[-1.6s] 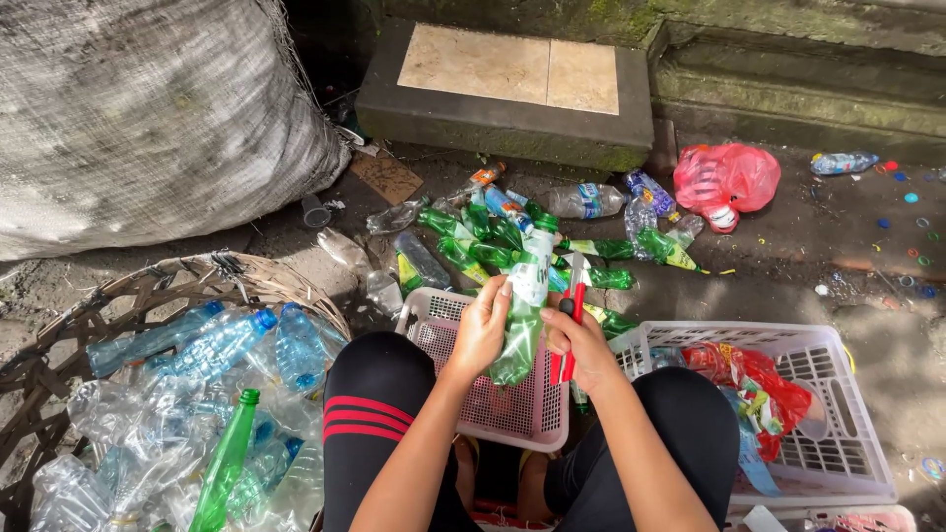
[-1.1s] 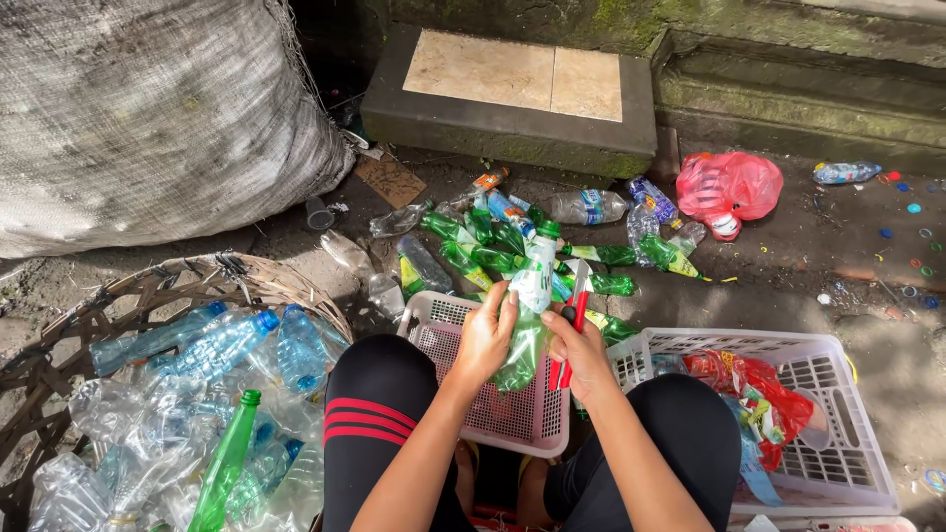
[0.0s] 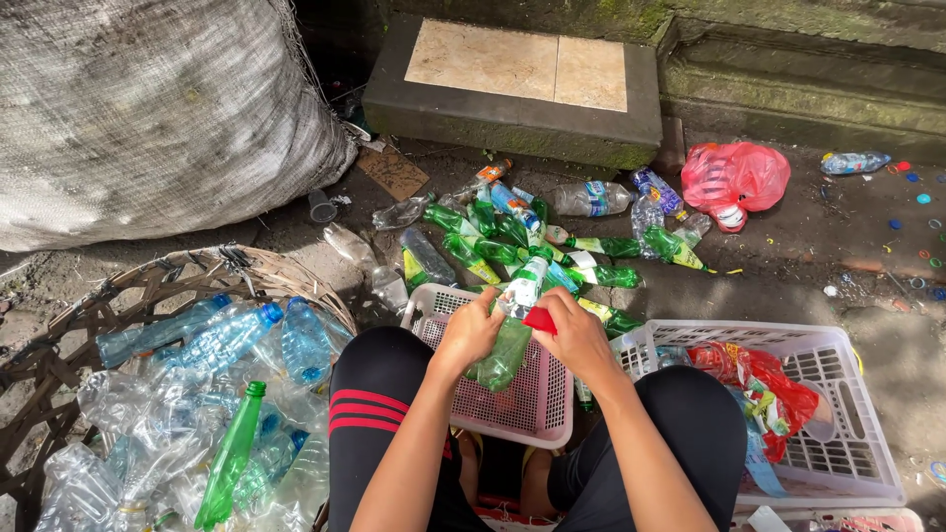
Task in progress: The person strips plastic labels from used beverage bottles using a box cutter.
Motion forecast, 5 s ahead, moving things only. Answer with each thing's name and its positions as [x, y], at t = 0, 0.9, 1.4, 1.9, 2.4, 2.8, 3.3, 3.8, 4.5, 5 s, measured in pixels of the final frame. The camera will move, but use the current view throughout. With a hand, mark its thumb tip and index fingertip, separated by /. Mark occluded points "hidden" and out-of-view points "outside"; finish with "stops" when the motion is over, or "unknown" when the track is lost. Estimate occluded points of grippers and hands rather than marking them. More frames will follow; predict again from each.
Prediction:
green plastic bottle with white label: [510, 322] [502, 330] [511, 314] [530, 305] [547, 294] [523, 278] [520, 277] [522, 282] [510, 277] [511, 283]
red box cutter: [538, 318] [530, 335] [590, 288] [591, 308] [592, 302] [581, 295] [566, 316] [564, 311] [553, 304] [558, 310]
left hand: [508, 299]/[500, 300] [503, 300]/[501, 311] [504, 288]/[515, 293] [516, 286]/[526, 282] [558, 343]/[545, 301] [523, 287]/[517, 272] [524, 294]/[516, 287] [525, 301]/[518, 294] [513, 294]/[505, 288] [514, 298]/[504, 297]
right hand: [533, 328]/[540, 308] [542, 331]/[531, 318] [558, 285]/[566, 305] [571, 286]/[566, 288] [579, 278]/[577, 282] [576, 294]/[585, 276] [555, 320]/[571, 307] [555, 315]/[573, 305] [545, 299]/[556, 305] [545, 311]/[562, 308]

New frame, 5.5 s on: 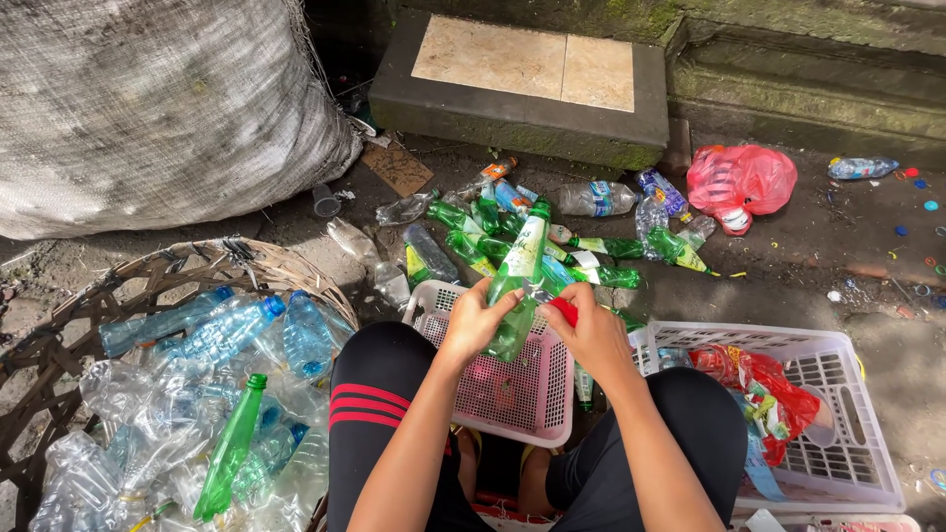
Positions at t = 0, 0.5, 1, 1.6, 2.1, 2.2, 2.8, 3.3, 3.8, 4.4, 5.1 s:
green plastic bottle with white label: [519, 281] [529, 285] [531, 285] [532, 287] [537, 287] [536, 287] [535, 284] [544, 293] [523, 280] stops
red box cutter: [559, 307] [558, 312] [559, 310] [555, 312] [556, 307] [556, 305] [550, 301] [595, 272] [555, 309] [554, 308] [547, 302]
left hand: [526, 296]/[512, 299] [527, 309]/[511, 299] [527, 309]/[511, 292] [532, 311]/[509, 294] [531, 308]/[512, 291] [532, 307]/[514, 296] [530, 303]/[512, 296] [547, 314]/[528, 306] [527, 304]/[504, 291] [525, 303]/[499, 288] [522, 298]/[499, 285]
right hand: [543, 309]/[564, 300] [540, 315]/[565, 309] [540, 313]/[563, 308] [538, 313]/[563, 313] [538, 308]/[562, 308] [539, 306]/[562, 307] [535, 297]/[563, 304] [591, 273]/[599, 279] [539, 316]/[561, 305] [538, 316]/[561, 303] [535, 300]/[549, 308]

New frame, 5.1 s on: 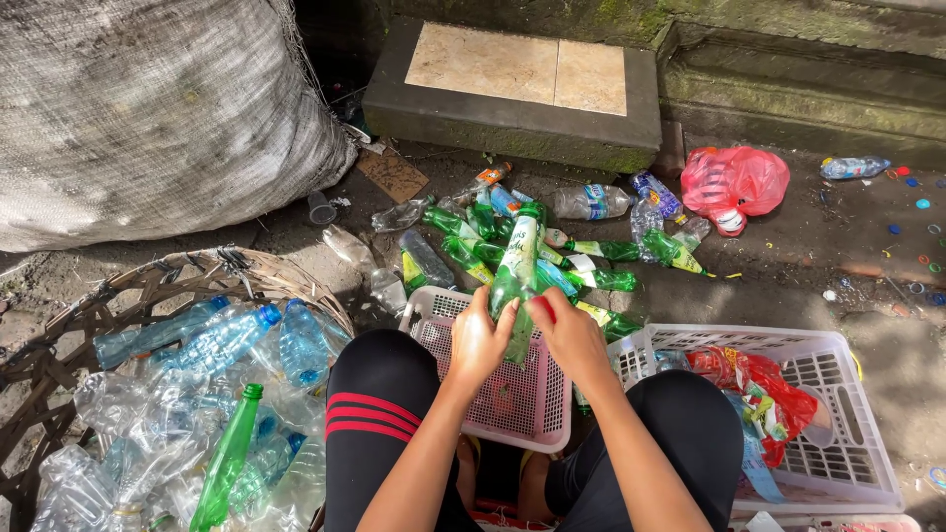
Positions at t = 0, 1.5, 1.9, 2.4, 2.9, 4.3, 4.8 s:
green plastic bottle with white label: [517, 284] [519, 282] [523, 282] [537, 296] [548, 299] [543, 317] [555, 299]
red box cutter: [542, 307] [547, 305] [548, 302] [590, 285] [580, 289] [599, 291] [830, 347]
left hand: [517, 304]/[494, 291] [516, 310]/[503, 296] [520, 310]/[512, 299] [531, 322]/[521, 311] [539, 331]/[526, 312] [528, 339]/[518, 323] [533, 336]/[519, 309]
right hand: [531, 305]/[545, 313] [532, 300]/[552, 309] [534, 296]/[552, 307] [563, 288]/[576, 280] [552, 284]/[568, 282] [588, 271]/[588, 281] [795, 353]/[810, 347]

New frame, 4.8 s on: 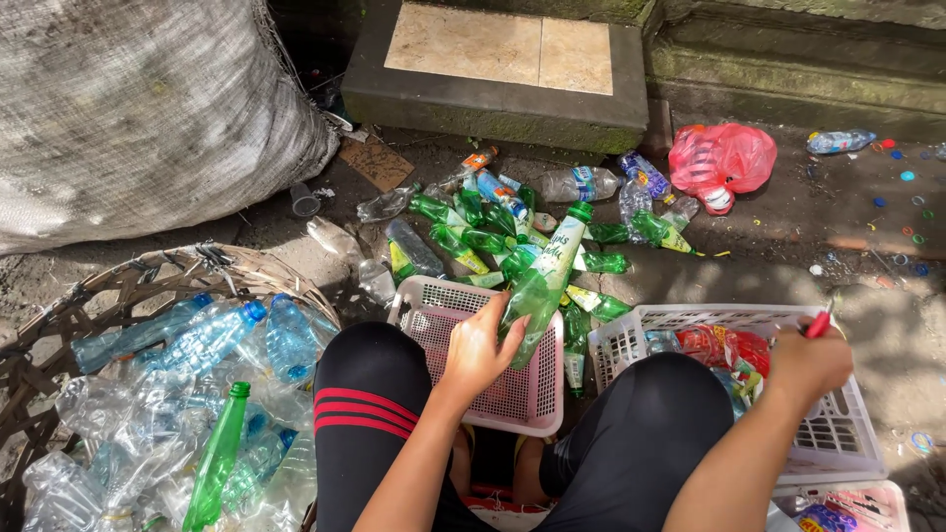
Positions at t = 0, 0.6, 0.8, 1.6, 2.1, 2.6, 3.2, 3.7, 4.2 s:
green plastic bottle with white label: [544, 285] [542, 284] [541, 285] [443, 240] [449, 237] [449, 246] [439, 245] stops
red box cutter: [819, 322] [829, 330] [792, 304] [553, 317] [521, 313] [509, 344] stops
left hand: [522, 323]/[507, 296] [522, 322]/[513, 297] [518, 316]/[521, 295] [475, 263]/[442, 241] [451, 251]/[449, 234] [467, 263]/[458, 244] [457, 260]/[449, 247] [447, 258]/[437, 244] [454, 262]/[442, 245]
right hand: [784, 330]/[799, 323] [809, 337]/[819, 335] [777, 284]/[777, 295] [535, 284]/[535, 277] [515, 319]/[506, 283] [496, 345]/[491, 294] [492, 345]/[490, 291] [499, 337]/[489, 290] [492, 348]/[485, 295]

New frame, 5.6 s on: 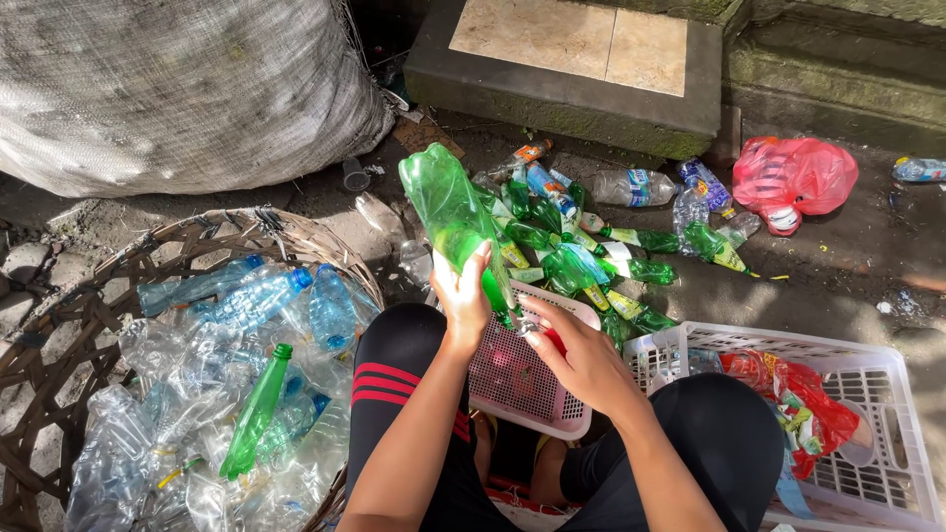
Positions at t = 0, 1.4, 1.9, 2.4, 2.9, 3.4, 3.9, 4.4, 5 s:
green plastic bottle with white label: [458, 229] [454, 235] [448, 232] [447, 232] [449, 232] [464, 236] [473, 236] [517, 251] [581, 303]
red box cutter: [550, 338] [532, 335] [529, 329] [528, 328] [525, 329] [537, 309] [609, 303] [645, 317] [630, 325]
left hand: [487, 248]/[469, 234] [479, 246]/[459, 236] [482, 249]/[462, 239] [482, 251]/[461, 240] [483, 250]/[463, 239] [493, 256]/[477, 244] [493, 244]/[471, 230] [567, 280]/[557, 259] [576, 290]/[558, 230]
right hand: [536, 342]/[526, 301] [532, 329]/[517, 291] [529, 330]/[514, 288] [526, 330]/[514, 286] [526, 332]/[514, 290] [545, 306]/[536, 284] [585, 296]/[591, 284] [630, 293]/[629, 273] [598, 299]/[605, 285]

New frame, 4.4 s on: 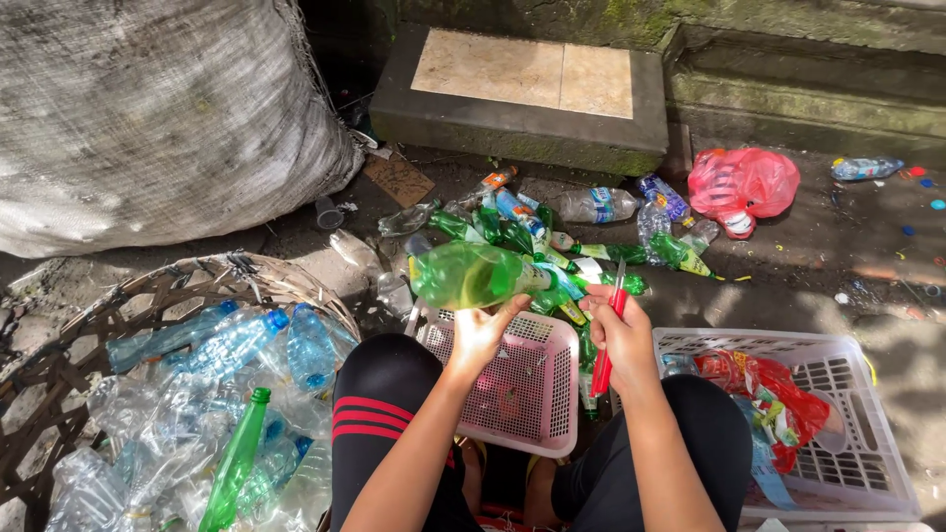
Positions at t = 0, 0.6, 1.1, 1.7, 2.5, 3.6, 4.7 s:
green plastic bottle with white label: [480, 276] [546, 320] [532, 303] [544, 321] [552, 365] [542, 375] [500, 285]
red box cutter: [609, 328] [596, 337] [592, 323] [614, 327] [619, 320] [613, 366] [552, 326]
left hand: [530, 299]/[518, 280] [540, 308]/[516, 253] [533, 295]/[535, 274] [537, 324]/[539, 291] [545, 371]/[561, 353] [531, 396]/[550, 377] [506, 295]/[499, 265]
right hand: [593, 306]/[590, 288] [563, 315]/[570, 300] [554, 311]/[579, 281] [633, 293]/[623, 283] [628, 300]/[612, 288] [563, 303]/[534, 297] [544, 335]/[537, 300]

